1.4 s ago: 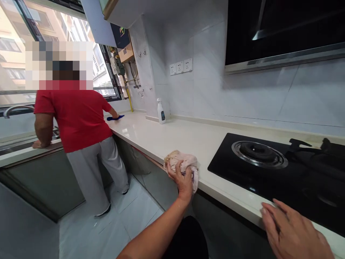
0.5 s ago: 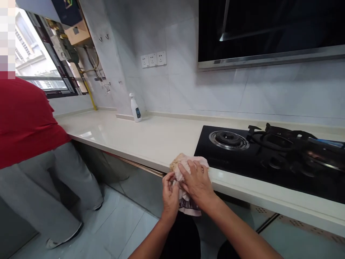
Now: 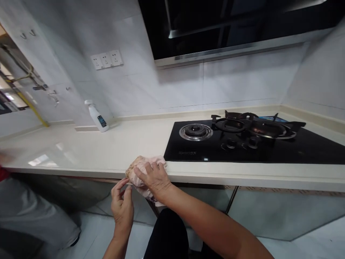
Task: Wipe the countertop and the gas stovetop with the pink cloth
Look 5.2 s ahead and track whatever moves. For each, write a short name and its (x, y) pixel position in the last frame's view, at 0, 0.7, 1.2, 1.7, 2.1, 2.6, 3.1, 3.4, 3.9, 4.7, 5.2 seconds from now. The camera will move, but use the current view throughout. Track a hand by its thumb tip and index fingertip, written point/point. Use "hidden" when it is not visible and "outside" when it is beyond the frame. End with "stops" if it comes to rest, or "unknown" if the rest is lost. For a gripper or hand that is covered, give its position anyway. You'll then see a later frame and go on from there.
pink cloth: (147, 176) (226, 176) (305, 180) (330, 187) (336, 157) (316, 157) (306, 147) (293, 158) (243, 170) (176, 167) (182, 175)
left hand: (129, 186)/(128, 181) (167, 166)/(168, 164) stops
right hand: (143, 175)/(136, 168) (233, 178)/(225, 177) (304, 185)/(308, 171) outside outside (303, 139)/(320, 136) (296, 138)/(305, 130) (284, 146)/(285, 139) (240, 161)/(238, 155) (166, 169)/(163, 164) (184, 178)/(175, 170)

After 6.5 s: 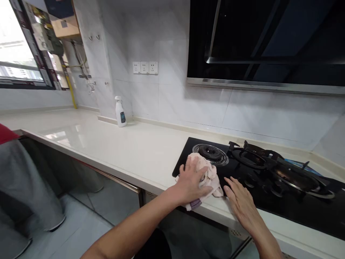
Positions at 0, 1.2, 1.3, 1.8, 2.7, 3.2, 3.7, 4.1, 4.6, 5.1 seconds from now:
pink cloth: (199, 177) (175, 157) (173, 161) (168, 172) (168, 174) (164, 183) (196, 170) (193, 169) (176, 159) (120, 155)
left hand: (211, 190)/(209, 168) (178, 162)/(177, 154) (175, 167)/(175, 160) (168, 181)/(170, 172) (167, 184)/(168, 173) (157, 186)/(159, 180) (176, 152)/(173, 147) (220, 182)/(218, 172) (191, 164)/(194, 156) (139, 149)/(139, 144)
right hand: (227, 190)/(224, 180) (222, 192)/(221, 184) (221, 193)/(221, 185) (223, 195)/(222, 186) (222, 195)/(222, 186) (222, 194)/(221, 186) (220, 193)/(220, 185) (221, 193)/(220, 185) stops

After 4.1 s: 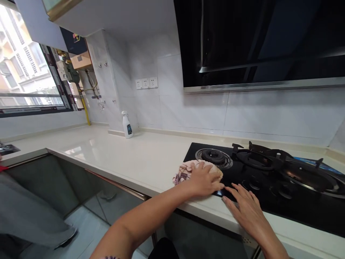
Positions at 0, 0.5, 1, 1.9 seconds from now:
pink cloth: (197, 174) (180, 166) (128, 165) (160, 183)
left hand: (224, 186)/(221, 176) (194, 169)/(197, 161) (145, 158)/(144, 153) (178, 186)/(178, 179)

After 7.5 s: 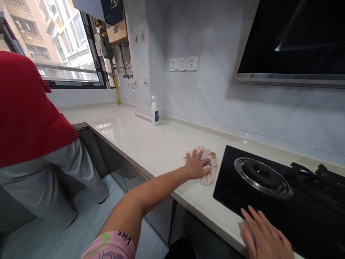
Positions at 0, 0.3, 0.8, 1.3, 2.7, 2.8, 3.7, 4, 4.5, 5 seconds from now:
pink cloth: (203, 164) (200, 186) (155, 158) (192, 181) (240, 200) (241, 198) (272, 213) (228, 186) (232, 211) outside
left hand: (211, 170)/(209, 161) (203, 194)/(206, 179) (159, 159)/(157, 152) (194, 190)/(194, 180) (230, 200)/(233, 185) (221, 192)/(224, 179) (231, 200)/(235, 190) (226, 191)/(225, 176) (224, 189)/(226, 180) (232, 199)/(232, 193)
right hand: (246, 235)/(241, 212) (246, 236)/(243, 213) (245, 234)/(243, 212) (244, 225)/(241, 206) (246, 200)/(241, 187) (228, 193)/(228, 179) (258, 195)/(263, 187) (216, 180)/(220, 168) (234, 225)/(224, 202) outside

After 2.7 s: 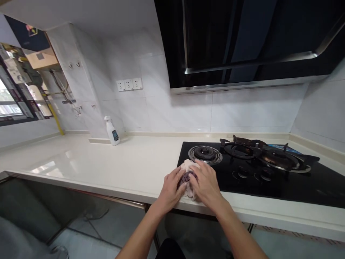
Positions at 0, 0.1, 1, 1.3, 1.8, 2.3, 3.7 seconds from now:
pink cloth: (189, 178) (191, 178) (212, 178) (185, 174) (187, 190) (248, 203) (198, 176)
left hand: (182, 182)/(183, 170) (176, 179)/(177, 169) (184, 182)/(186, 173) (180, 177)/(179, 166) (179, 177)/(180, 169) (185, 181)/(186, 177) (182, 180)/(183, 172)
right hand: (191, 176)/(189, 170) (182, 178)/(181, 168) (202, 170)/(206, 164) (175, 173)/(177, 163) (189, 199)/(181, 186) (249, 205)/(244, 194) (192, 172)/(189, 165)

